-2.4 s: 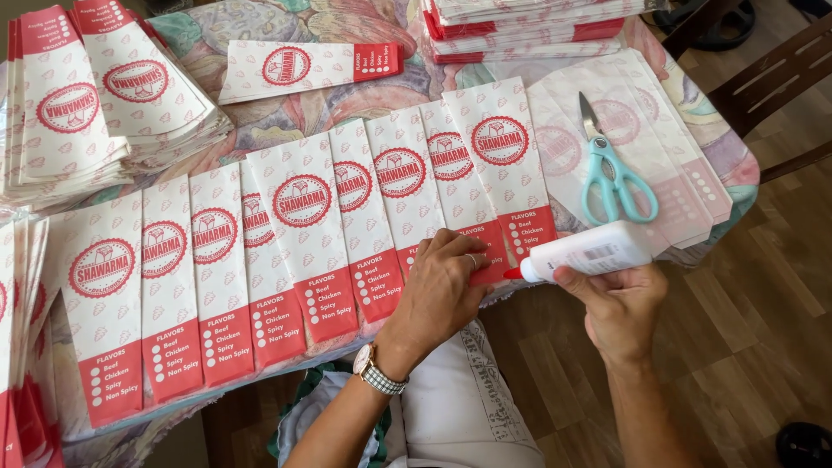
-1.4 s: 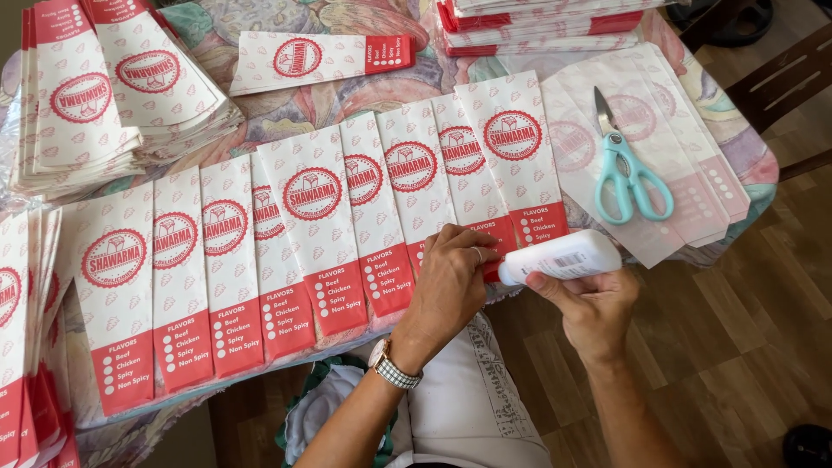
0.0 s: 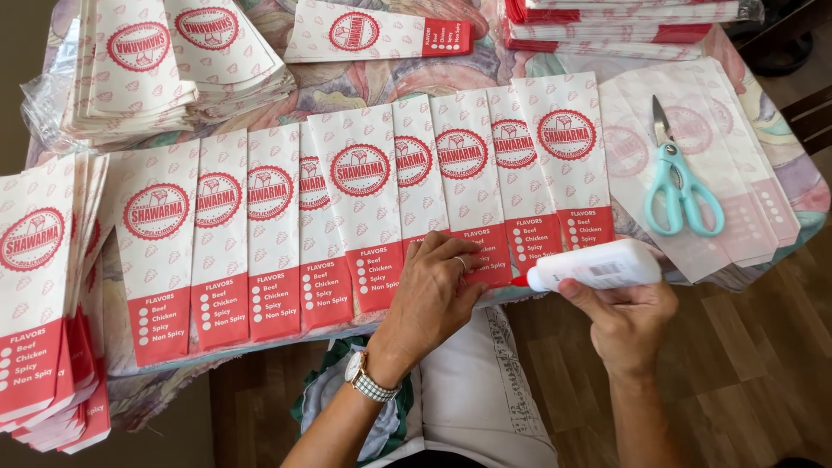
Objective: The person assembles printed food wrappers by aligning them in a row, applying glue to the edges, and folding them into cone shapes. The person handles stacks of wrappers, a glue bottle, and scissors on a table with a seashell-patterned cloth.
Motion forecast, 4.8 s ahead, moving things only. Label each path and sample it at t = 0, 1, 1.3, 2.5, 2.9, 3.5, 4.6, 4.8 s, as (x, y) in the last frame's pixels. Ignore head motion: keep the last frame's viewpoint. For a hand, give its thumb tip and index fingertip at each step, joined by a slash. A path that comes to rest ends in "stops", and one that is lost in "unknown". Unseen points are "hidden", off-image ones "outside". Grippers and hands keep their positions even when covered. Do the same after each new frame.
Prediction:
white glue bottle with red tip: (594, 266) (576, 267) (523, 265) (496, 267) (550, 263) (450, 279) (447, 278) (486, 270)
left hand: (483, 288)/(481, 267) (435, 275)/(437, 271) (436, 298)/(434, 282) (438, 288)/(428, 262) (408, 280)/(431, 269) (375, 324)/(376, 291) (347, 295)/(374, 294) (339, 293)/(370, 292)
right hand: (567, 282)/(596, 247) (544, 283)/(586, 244) (500, 289)/(525, 252) (473, 291)/(498, 257) (524, 274)/(562, 233) (428, 307)/(447, 272) (428, 301)/(447, 273) (466, 292)/(489, 258)

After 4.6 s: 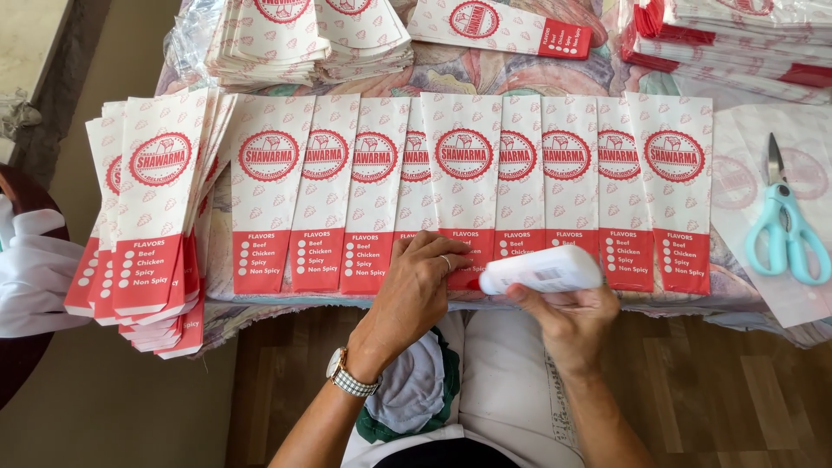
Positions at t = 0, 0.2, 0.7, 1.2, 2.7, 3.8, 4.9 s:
white glue bottle with red tip: (541, 272) (579, 272) (492, 269) (491, 267) (408, 269) (441, 268) (369, 259)
left hand: (442, 269)/(468, 272) (442, 264)/(471, 269) (404, 291)/(411, 270) (407, 292)/(409, 267) (335, 308)/(359, 276) (328, 285)/(357, 278) (300, 306)/(312, 279)
right hand: (516, 291)/(542, 267) (553, 290)/(584, 262) (461, 292)/(487, 263) (469, 291)/(491, 267) (386, 294)/(409, 258) (422, 291)/(445, 258) (351, 287)/(369, 250)

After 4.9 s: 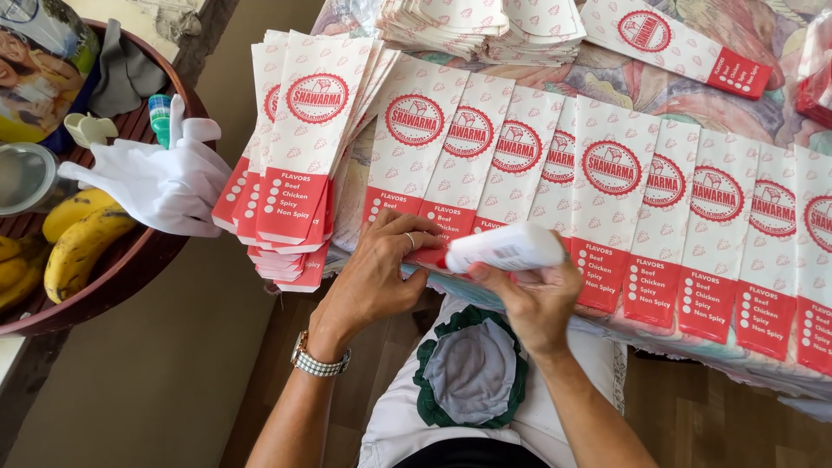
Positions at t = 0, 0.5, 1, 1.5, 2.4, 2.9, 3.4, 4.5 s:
white glue bottle with red tip: (504, 248) (502, 251) (546, 254) (449, 225) (439, 225) (492, 233) (800, 304) outside
red and white shawarma wrapper: (819, 254) (819, 254) (819, 254) (819, 254) (819, 254) (819, 254) (819, 254) outside
left hand: (423, 276)/(442, 253) (424, 257)/(441, 254) (405, 240)/(436, 245) (369, 250)/(381, 229) (373, 246)/(377, 227) (354, 246)/(379, 231) (304, 292)/(324, 257) (797, 378)/(793, 376)
right hand: (476, 271)/(507, 239) (476, 273)/(509, 240) (519, 271)/(551, 245) (427, 249)/(454, 218) (421, 245)/(447, 212) (471, 253)/(498, 230) (806, 300)/(822, 289) outside

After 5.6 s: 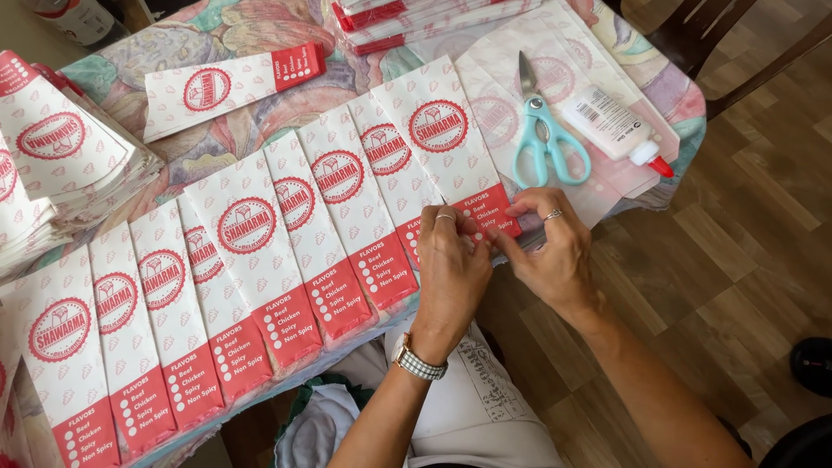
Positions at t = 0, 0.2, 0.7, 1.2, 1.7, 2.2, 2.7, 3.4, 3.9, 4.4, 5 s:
red and white shawarma wrapper: (402, 181) (402, 181) (402, 181) (402, 181) (402, 181) (404, 187) (405, 188) (402, 190) (399, 192) (395, 195) (381, 194)
left hand: (482, 242)/(471, 237) (477, 248)/(467, 234) (484, 245)/(473, 233) (489, 238)/(480, 232) (472, 264)/(486, 242) (434, 286)/(433, 271) (434, 281)/(433, 286) (424, 280)/(411, 274) (432, 279)/(416, 267) (420, 284)/(422, 270) (373, 321)/(367, 304)
right hand: (492, 225)/(516, 215) (510, 215)/(521, 218) (514, 214)/(519, 214) (515, 215)/(516, 215) (515, 232)/(482, 225) (449, 272)/(440, 266) (454, 266)/(452, 268) (445, 252)/(458, 250) (452, 249)/(454, 251) (463, 242)/(455, 248) (407, 303)/(391, 284)

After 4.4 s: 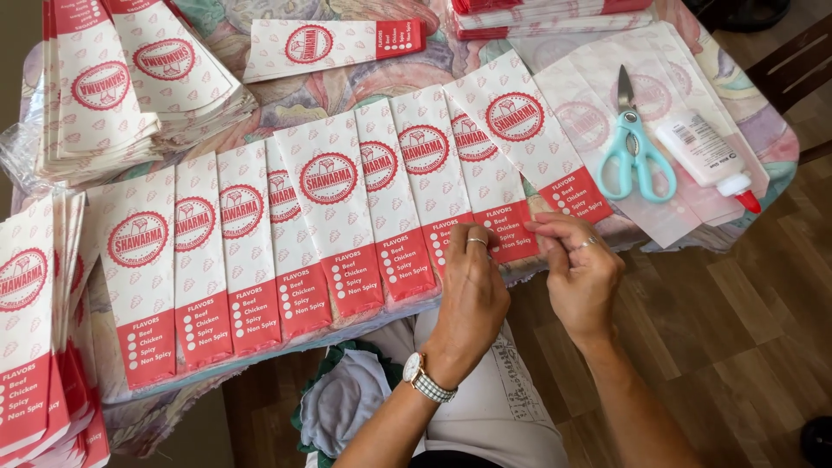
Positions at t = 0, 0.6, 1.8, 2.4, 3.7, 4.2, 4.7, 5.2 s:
red and white shawarma wrapper: (434, 183) (435, 183) (439, 187) (439, 187) (454, 169) stops
red and white shawarma wrapper: (389, 200) (389, 200) (389, 200) (389, 200) (386, 206) (384, 205) (378, 206) (370, 210)
left hand: (489, 262)/(497, 248) (449, 284)/(448, 266) (446, 277)/(437, 258) (452, 277)/(443, 262) (398, 307)/(394, 296) (400, 292)/(395, 297) (386, 290)/(381, 279) (402, 287)/(390, 279)
right hand: (545, 229)/(537, 232) (479, 276)/(471, 254) (481, 252)/(486, 253) (481, 251)/(478, 251) (442, 293)/(431, 287) (426, 280)/(436, 281) (426, 276)/(426, 268) (411, 275)/(422, 262)

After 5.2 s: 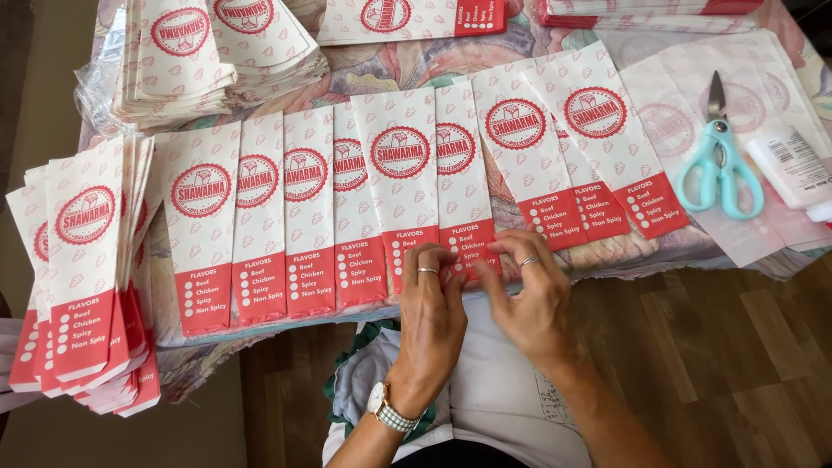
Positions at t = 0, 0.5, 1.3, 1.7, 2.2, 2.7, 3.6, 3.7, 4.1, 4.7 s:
red and white shawarma wrapper: (462, 186) (449, 184) (436, 174) stops
red and white shawarma wrapper: (404, 190) (404, 190) (413, 193) (412, 191) (413, 192) (414, 193) (421, 190) (442, 181) (451, 175) (451, 175)
red and white shawarma wrapper: (352, 204) (352, 204) (352, 204) (352, 204) (352, 204) (352, 204) (352, 204) (354, 202) (381, 191) (382, 198)
left hand: (463, 271)/(453, 261) (447, 306)/(461, 292) (412, 299)/(409, 287) (408, 289)/(410, 286) (439, 279)/(405, 267) (405, 281)/(399, 264) (380, 282)/(372, 264) (401, 280)/(367, 254) (436, 299)/(403, 259) (381, 302)/(381, 295)
right hand: (478, 259)/(491, 248) (488, 268)/(474, 251) (450, 294)/(446, 284) (450, 280)/(447, 279) (442, 275)/(455, 277) (446, 269)/(450, 265) (455, 271)/(435, 261) (468, 267)/(447, 250) (462, 268)/(440, 257) (422, 291)/(419, 287)

